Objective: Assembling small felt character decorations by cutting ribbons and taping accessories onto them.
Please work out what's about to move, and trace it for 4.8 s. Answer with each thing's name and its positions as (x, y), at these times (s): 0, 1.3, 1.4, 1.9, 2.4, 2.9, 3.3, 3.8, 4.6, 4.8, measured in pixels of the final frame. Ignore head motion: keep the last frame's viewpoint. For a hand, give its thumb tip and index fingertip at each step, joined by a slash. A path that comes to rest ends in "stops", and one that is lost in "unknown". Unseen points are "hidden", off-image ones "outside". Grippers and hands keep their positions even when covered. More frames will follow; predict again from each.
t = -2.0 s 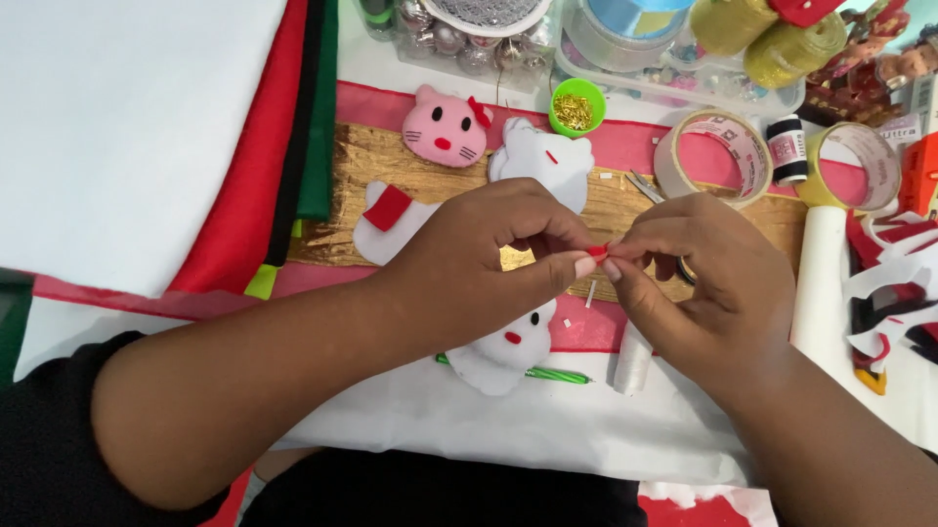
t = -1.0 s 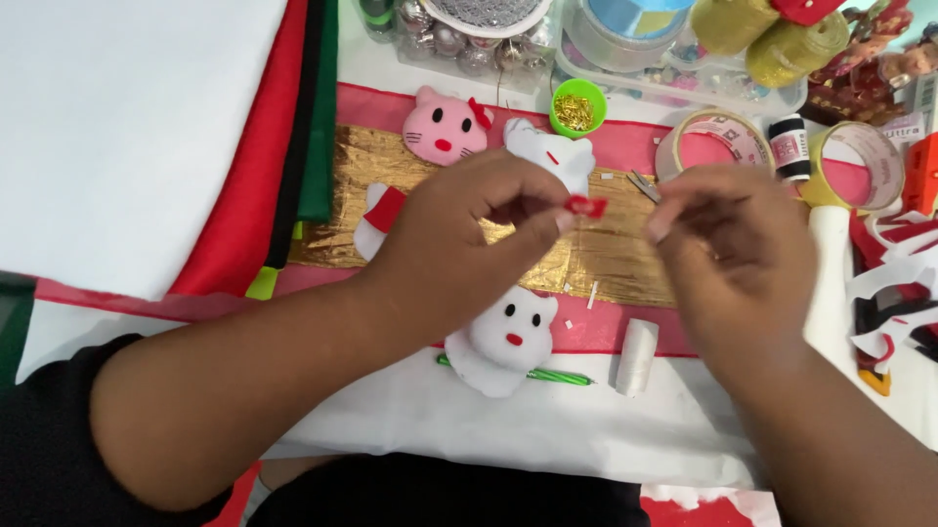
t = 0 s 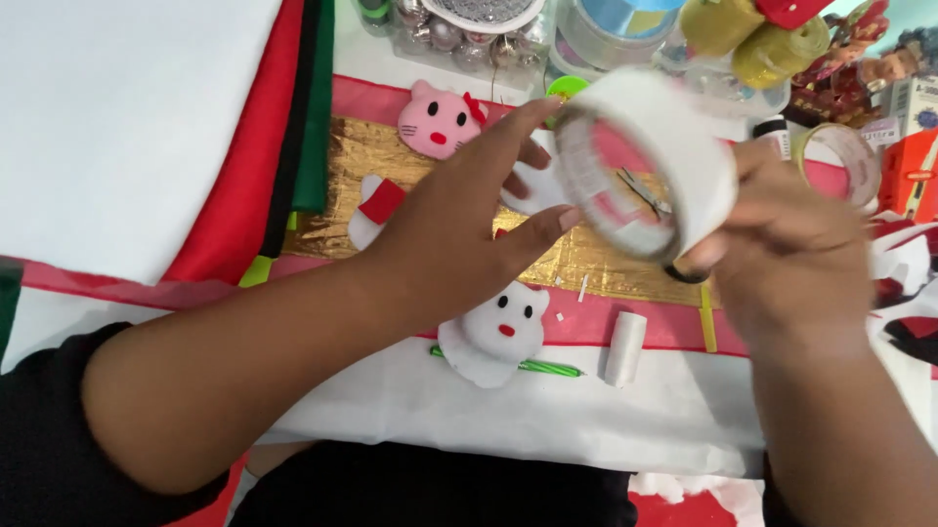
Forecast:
white double-sided tape roll: (642, 165) (532, 237) (532, 243) (535, 272) (532, 286) (532, 287) (531, 287) (531, 287) (565, 281) (564, 243)
black-handled scissors: (660, 212) (662, 259) (650, 258) (633, 276) (625, 289) (625, 290) (624, 289) (621, 289) (683, 179) (652, 209)
left hand: (577, 215)/(556, 105) (507, 169)/(588, 168) (508, 178)/(588, 178) (517, 193)/(592, 208) (509, 204)/(598, 230) (514, 208)/(596, 234) (515, 207)/(597, 234) (512, 206)/(595, 231) (539, 204)/(590, 203) (513, 236)/(596, 203)
right hand: (683, 251)/(693, 225) (711, 298)/(671, 237) (687, 299)/(660, 237) (684, 306)/(642, 256) (683, 314)/(634, 274) (676, 314)/(631, 277) (681, 315)/(635, 279) (680, 313)/(634, 279) (686, 240)/(688, 193) (667, 240)/(670, 205)

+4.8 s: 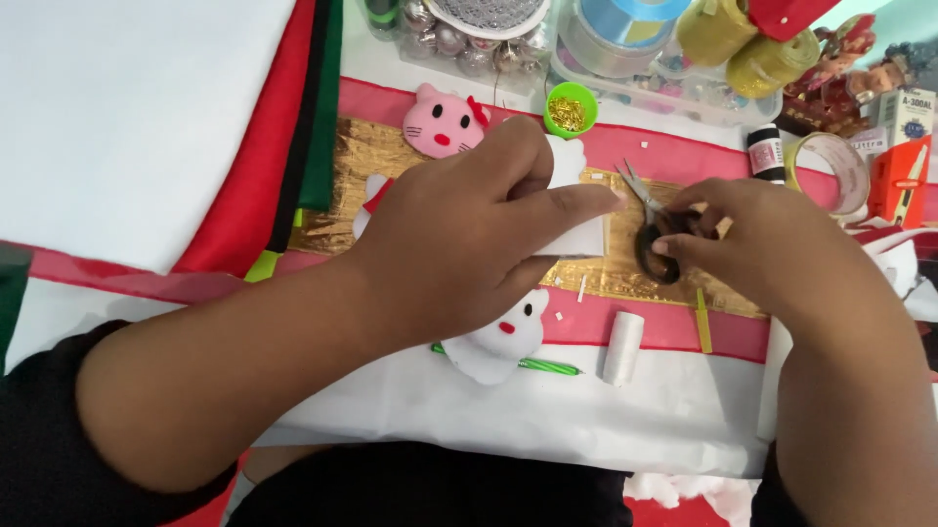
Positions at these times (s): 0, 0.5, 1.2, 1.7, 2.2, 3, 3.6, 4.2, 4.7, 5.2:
white double-sided tape roll: (569, 237) (575, 266) (555, 346) (583, 365) (643, 346) (666, 213) stops
thin strip of tape: hidden hidden hidden (594, 285) (599, 267) (592, 272) (597, 272) stops
left hand: (519, 231)/(599, 199) (599, 294)/(623, 217) (565, 275)/(573, 287) (580, 265)/(557, 290) (572, 252)/(556, 280) (563, 260)/(545, 284) (574, 263)/(577, 286) (583, 262)/(582, 286) (586, 275)/(584, 289) (575, 272)/(583, 282)
right hand: (666, 241)/(669, 207) (614, 271)/(592, 242) (601, 335)/(579, 283) (618, 331)/(587, 298) (649, 299)/(626, 281) (654, 243)/(640, 238) (609, 276)/(606, 271) (623, 262)/(625, 255) (610, 269)/(617, 259) (615, 268)/(625, 262)

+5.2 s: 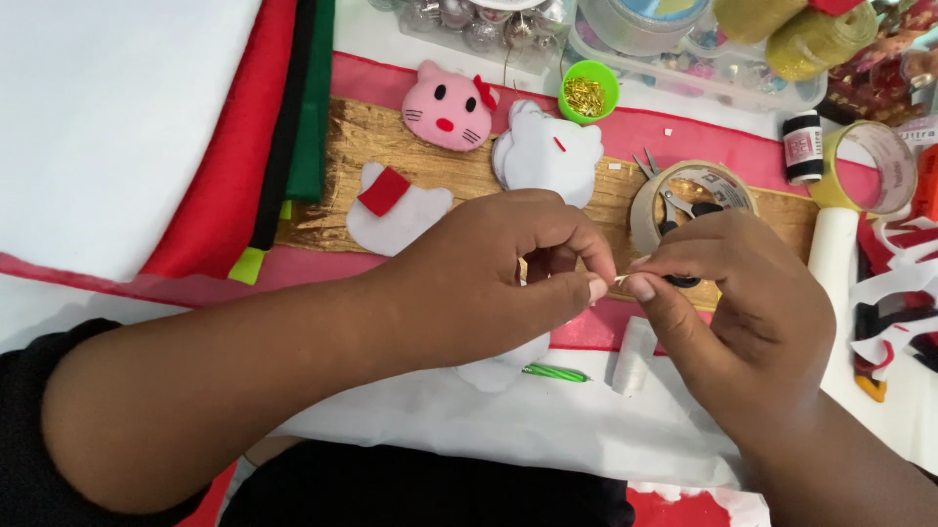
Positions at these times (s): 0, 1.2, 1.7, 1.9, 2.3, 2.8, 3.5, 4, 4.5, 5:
small red felt bow: hidden hidden hidden hidden hidden hidden (526, 242) (525, 243) (590, 253) (597, 251)
thin strip of tape: (621, 278) (600, 268) (597, 284) (597, 287) (603, 283) (643, 253) (655, 251) (631, 267) (636, 248) (659, 230)
left hand: (592, 283)/(601, 293) (568, 277)/(565, 276) (580, 279)/(575, 279) (585, 286)/(575, 285) (582, 289)/(575, 295) (559, 258)/(560, 262) (495, 233)/(531, 215) (481, 232)/(484, 243) (537, 226)/(530, 255) (529, 220)/(548, 245)
right hand: (636, 276)/(648, 271) (613, 295)/(616, 280) (602, 292)/(603, 278) (598, 291)/(606, 287) (613, 290)/(614, 292) (656, 261)/(667, 264) (671, 265)/(674, 252) (646, 280)/(643, 276) (646, 263)/(648, 260) (667, 242)/(670, 233)

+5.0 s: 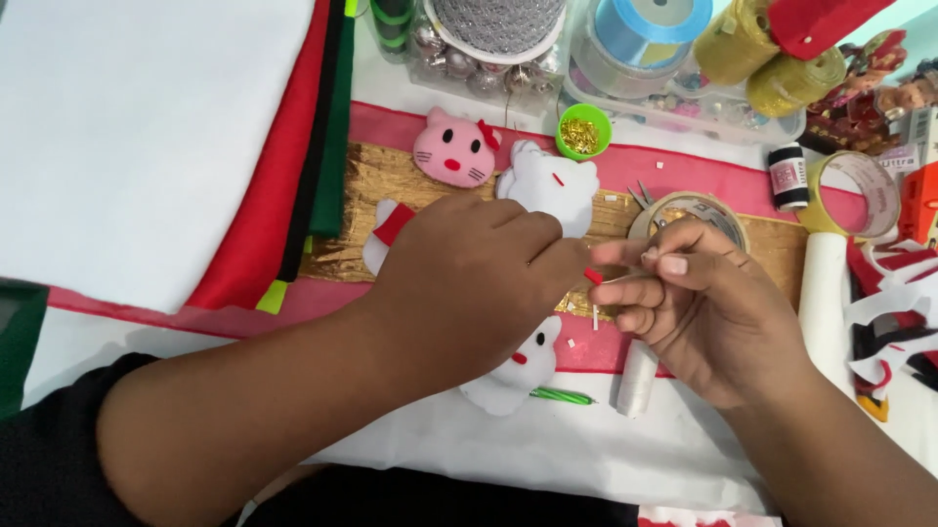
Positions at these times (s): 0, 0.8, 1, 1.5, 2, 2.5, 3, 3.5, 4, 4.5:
small red felt bow: (592, 275) (598, 252) (607, 263) (621, 272) (614, 284) (614, 300) (608, 289) (606, 287) stops
thin strip of tape: (651, 255) (709, 245) (685, 280) (676, 292) (655, 336) (614, 342) (603, 309) (605, 304) (610, 290) (608, 290)
left hand: (529, 248)/(547, 270) (535, 225)/(558, 245) (567, 233)/(574, 249) (578, 269)/(606, 249) (584, 279)/(614, 249) (586, 288)/(617, 251) (583, 290)/(615, 249) (582, 291)/(617, 251) (573, 279)/(606, 238) (586, 279)/(602, 240)
right hand: (659, 266)/(661, 257) (712, 268)/(721, 257) (694, 298)/(689, 292) (688, 305)/(683, 296) (664, 355)/(665, 344) (635, 350)/(618, 340) (626, 324)/(609, 319) (618, 319)/(618, 314) (626, 305)/(629, 303) (625, 302)/(625, 302)

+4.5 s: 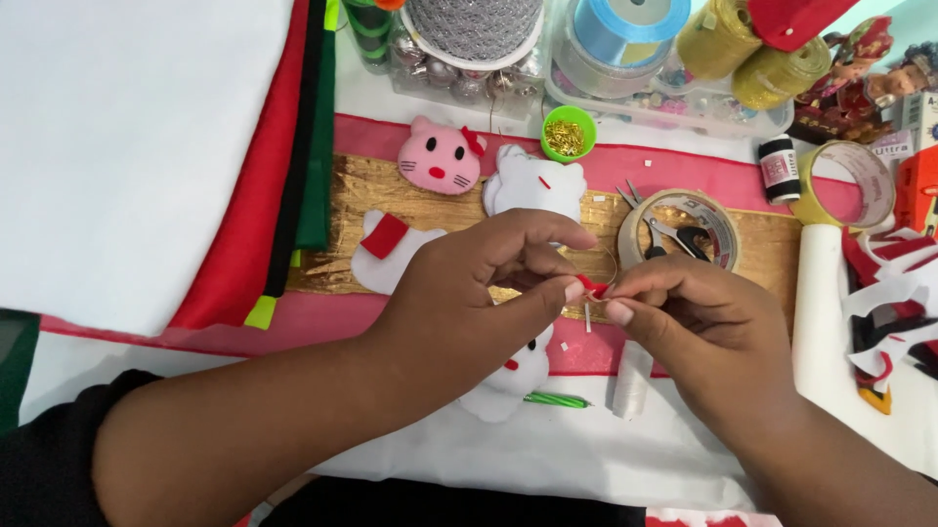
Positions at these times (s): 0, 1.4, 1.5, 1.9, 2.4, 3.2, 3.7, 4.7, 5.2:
small red felt bow: (592, 287) (586, 303) (586, 302) (590, 306) (605, 299) (592, 295) (589, 299) (593, 310) (604, 306)
left hand: (569, 288)/(584, 247) (595, 321)/(610, 256) (587, 317)/(608, 252) (572, 304)/(593, 247) (587, 305)/(598, 245) (574, 296)/(588, 242) (575, 298)/(581, 238) (571, 314)/(596, 262) (587, 310)/(596, 260)
right hand: (614, 306)/(614, 306) (602, 315)/(602, 321) (601, 317)/(601, 320) (594, 317)/(596, 318) (622, 311)/(624, 308) (607, 308)/(605, 306) (605, 317)/(605, 293) (615, 305)/(614, 321) (627, 296)/(622, 307)

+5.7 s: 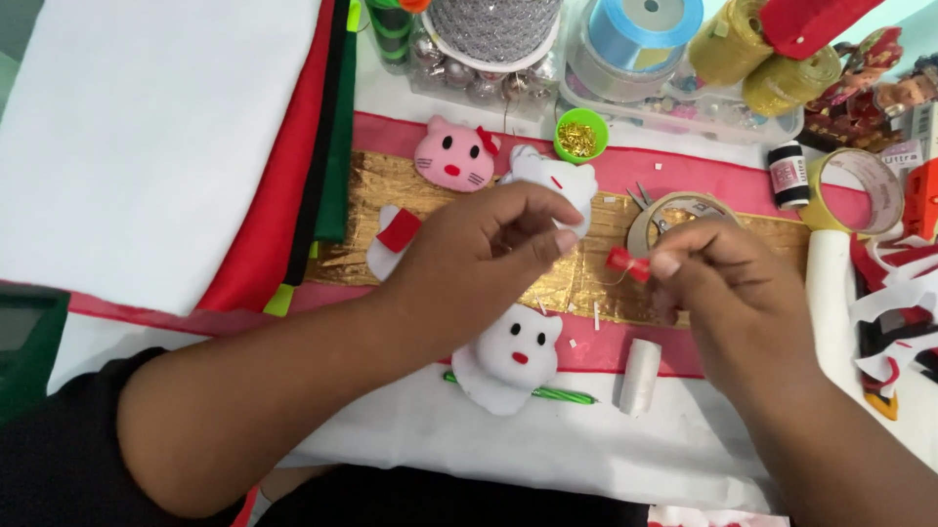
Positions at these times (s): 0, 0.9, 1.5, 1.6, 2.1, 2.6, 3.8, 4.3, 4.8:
small red felt bow: (629, 263) (612, 261) (630, 308) (625, 313) (616, 309) (619, 304) (622, 282) (609, 287) (611, 299)
white felt cat head with face: (517, 347) (517, 347) (517, 347) (517, 347) (517, 347) (517, 347) (551, 297) (560, 305) (568, 317)
white thread spool: (640, 376) (640, 376) (640, 376) (640, 376) (640, 376) (640, 376) (661, 388) (692, 419) (675, 402)
left hand: (568, 239)/(576, 231) (530, 345)/(473, 319) (603, 280)/(514, 312) (613, 298)/(569, 334) (588, 301)/(591, 303) (589, 296)/(582, 301) (575, 285)/(567, 259) (585, 315)/(607, 250) (569, 316)/(630, 295)
right hand: (661, 257)/(659, 271) (644, 261)/(643, 270) (651, 342)/(664, 331) (634, 349)/(649, 327) (698, 330)/(698, 306) (645, 315)/(642, 306) (641, 293)/(642, 302) (628, 296)/(628, 304) (627, 296)/(629, 305)

